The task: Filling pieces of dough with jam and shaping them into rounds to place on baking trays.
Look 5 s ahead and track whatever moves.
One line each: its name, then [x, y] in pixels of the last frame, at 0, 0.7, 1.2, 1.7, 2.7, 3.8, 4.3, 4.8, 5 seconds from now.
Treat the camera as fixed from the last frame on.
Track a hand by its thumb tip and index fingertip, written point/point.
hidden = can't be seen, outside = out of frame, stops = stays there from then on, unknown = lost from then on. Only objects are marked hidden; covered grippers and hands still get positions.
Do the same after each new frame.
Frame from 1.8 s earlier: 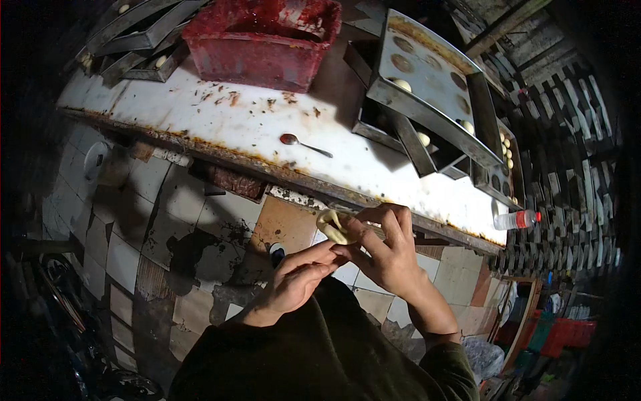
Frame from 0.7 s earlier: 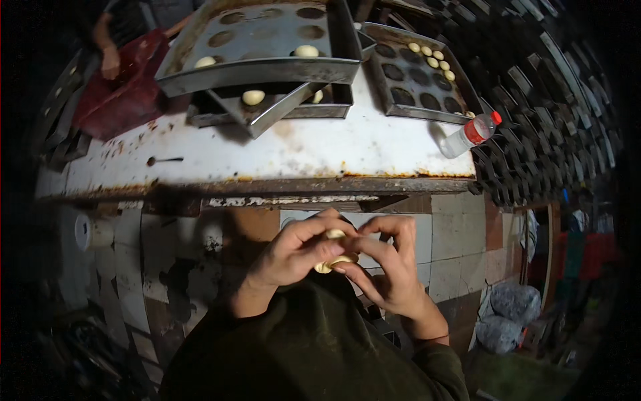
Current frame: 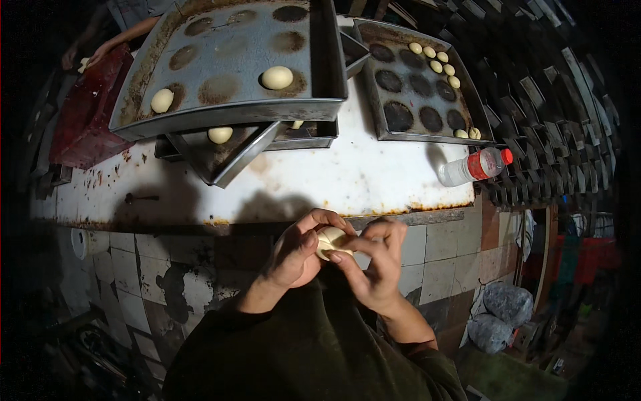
pale dough piece: [333, 242] [390, 274] [298, 261] [271, 251] [319, 215] [352, 189] hidden hidden hidden
left hand: [306, 234]/[336, 219] [397, 242]/[389, 208] [282, 258]/[292, 238] [255, 245]/[276, 232] [325, 210]/[325, 195] [371, 197]/[363, 174] [309, 222]/[283, 207] [289, 228]/[279, 208] [275, 241]/[272, 225]
right hand: [333, 255]/[344, 243] [393, 297]/[406, 274] [296, 272]/[306, 259] [274, 269]/[280, 258] [342, 213]/[341, 207] [379, 195]/[381, 179] [371, 201]/[373, 197] [387, 177]/[391, 174] [359, 221]/[361, 210]

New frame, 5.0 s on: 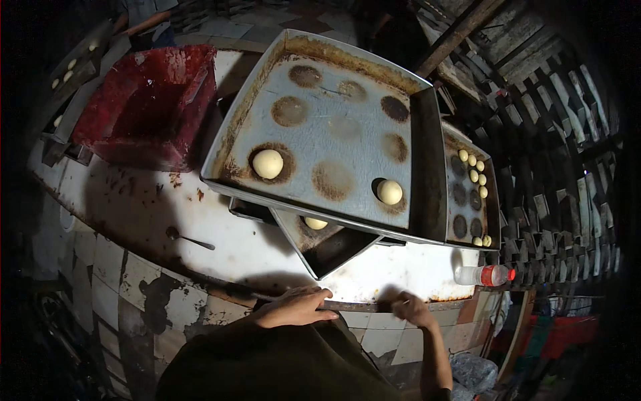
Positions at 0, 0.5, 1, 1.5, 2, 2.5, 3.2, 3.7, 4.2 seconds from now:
pale dough piece: [487, 241] [487, 241] [487, 241] [489, 240] [466, 343] [202, 339] [158, 244] [137, 224] [118, 211]
small metal spoon: [188, 239] [188, 239] [188, 239] [188, 239] [188, 239] [188, 239] [168, 201] [154, 161] [144, 121]
left hand: [335, 318]/[328, 300] [348, 328]/[343, 308] [423, 322]/[423, 307] [419, 325]/[417, 311] [376, 362]/[393, 333] [217, 326]/[204, 319] [172, 253]/[174, 238] [143, 236]/[155, 227] [126, 209]/[140, 204]
right hand: [393, 305]/[396, 296] [321, 185]/[327, 175] [528, 200]/[529, 181] [484, 236]/[481, 233] [464, 333]/[472, 328] [222, 337]/[222, 332] [167, 212]/[170, 210] [156, 125]/[161, 124] [153, 116]/[154, 119]

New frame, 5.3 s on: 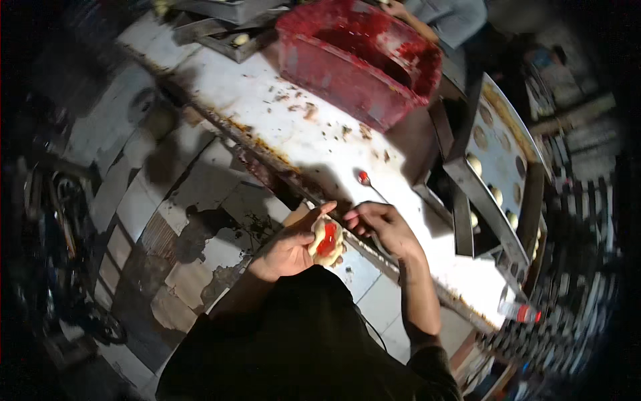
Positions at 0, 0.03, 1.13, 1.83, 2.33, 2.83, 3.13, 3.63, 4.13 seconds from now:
pale dough piece: [327, 241] [328, 249] [425, 332] [461, 284] [475, 307] [483, 336] [472, 336] [455, 307] [462, 316]
left hand: [310, 232]/[329, 201] [313, 241]/[333, 208] [420, 318]/[430, 318] [463, 260]/[466, 267] [479, 290]/[479, 290] [489, 327]/[491, 327] [483, 328]/[480, 324] [451, 296]/[458, 296] [468, 292]/[471, 300]
right hand: [365, 209]/[361, 207] [356, 221]/[350, 221] [420, 363]/[447, 337] [452, 305]/[460, 307] [466, 324]/[477, 318] [481, 340]/[492, 333] [473, 338]/[483, 329] [448, 322]/[464, 313] [452, 342]/[459, 340]

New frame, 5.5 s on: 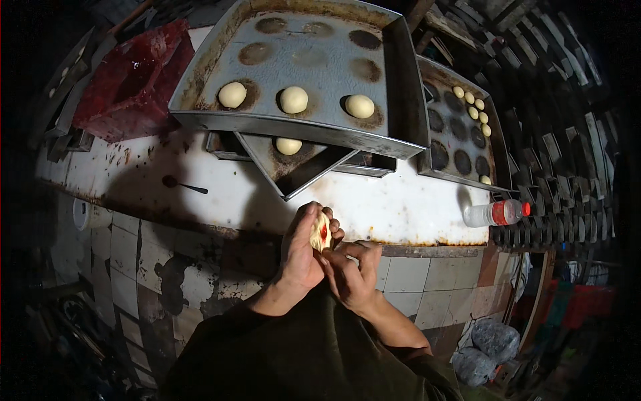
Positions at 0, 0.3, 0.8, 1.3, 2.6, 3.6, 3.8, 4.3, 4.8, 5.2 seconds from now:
pale dough piece: [320, 233] [386, 244] [408, 239] [349, 244] [416, 287] [396, 233] [405, 249] [435, 296] [381, 307] [350, 301]
left hand: [306, 206]/[321, 211] [383, 227]/[387, 222] [406, 232]/[405, 223] [333, 229]/[360, 230] [411, 273]/[415, 267] [394, 220]/[398, 218] [404, 234]/[409, 237] [446, 301]/[440, 271] [383, 303]/[391, 287] [345, 287]/[357, 278]
right hand: [328, 257]/[333, 254] [395, 247]/[405, 235] [410, 258]/[418, 238] [363, 269]/[381, 241] [426, 290]/[426, 278] [401, 256]/[411, 242] [409, 265]/[418, 256] [440, 296]/[444, 288] [390, 308]/[397, 299] [359, 314]/[364, 302]

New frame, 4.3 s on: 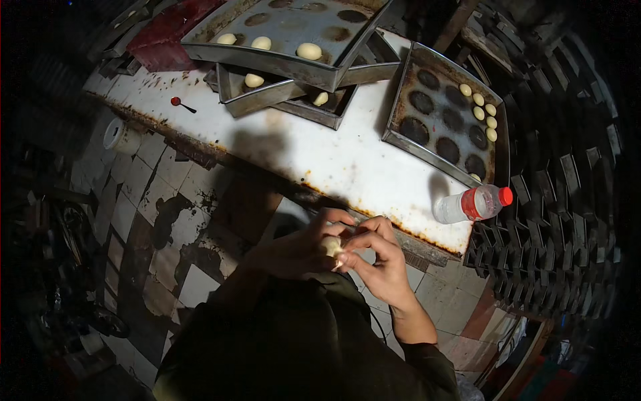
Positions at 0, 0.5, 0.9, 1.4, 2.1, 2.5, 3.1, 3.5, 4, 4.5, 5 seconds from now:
pale dough piece: [333, 248] [256, 216] [236, 201] [294, 195] [294, 167] [235, 170] [266, 160] [334, 175] [351, 166] [347, 177] [342, 189]
left hand: [341, 258]/[350, 221] [255, 209]/[270, 197] [235, 186]/[250, 182] [296, 187]/[319, 184] [286, 147]/[310, 139] [223, 182]/[259, 165] [266, 171]/[288, 132] [337, 168]/[340, 150] [360, 186]/[353, 156] [286, 179]/[278, 150] [261, 180]/[283, 159]
right hand: [342, 254]/[348, 243] [265, 226]/[270, 212] [233, 215]/[239, 201] [300, 194]/[308, 180] [297, 168]/[303, 157] [231, 182]/[233, 158] [271, 172]/[284, 163] [336, 193]/[346, 187] [379, 169]/[376, 166] [362, 161]/[365, 166] [332, 195]/[340, 187]

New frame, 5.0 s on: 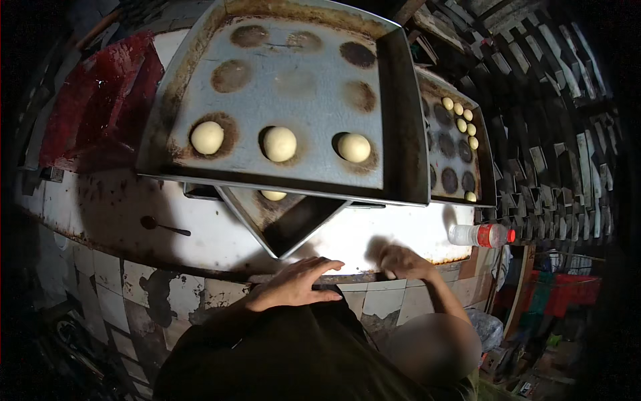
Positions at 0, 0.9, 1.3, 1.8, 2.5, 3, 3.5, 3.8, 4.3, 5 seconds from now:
pale dough piece: [384, 256] [363, 97] stops
pale dough piece: [471, 196] [471, 196] [469, 193] [517, 261] [215, 352] [136, 253] [99, 215] [79, 199] [70, 224] [135, 331]
small metal spoon: [164, 227] [164, 227] [164, 227] [164, 227] [164, 227] [131, 200] [92, 158] [73, 132] [139, 208] [96, 284]
left hand: [336, 298]/[339, 264] [366, 274]/[368, 282] outside outside [208, 349]/[201, 332] [147, 261]/[142, 243] [94, 222]/[107, 208] [69, 205]/[88, 191] [68, 247]/[65, 220] [137, 330]/[139, 309]
right hand: [384, 270]/[381, 254] [488, 122]/[487, 128] [466, 192]/[460, 182] [521, 241]/[530, 224] [170, 339]/[171, 335] [137, 212]/[142, 208] [124, 127]/[129, 124] [73, 132]/[79, 129] [154, 217]/[148, 209] [118, 322]/[119, 313]

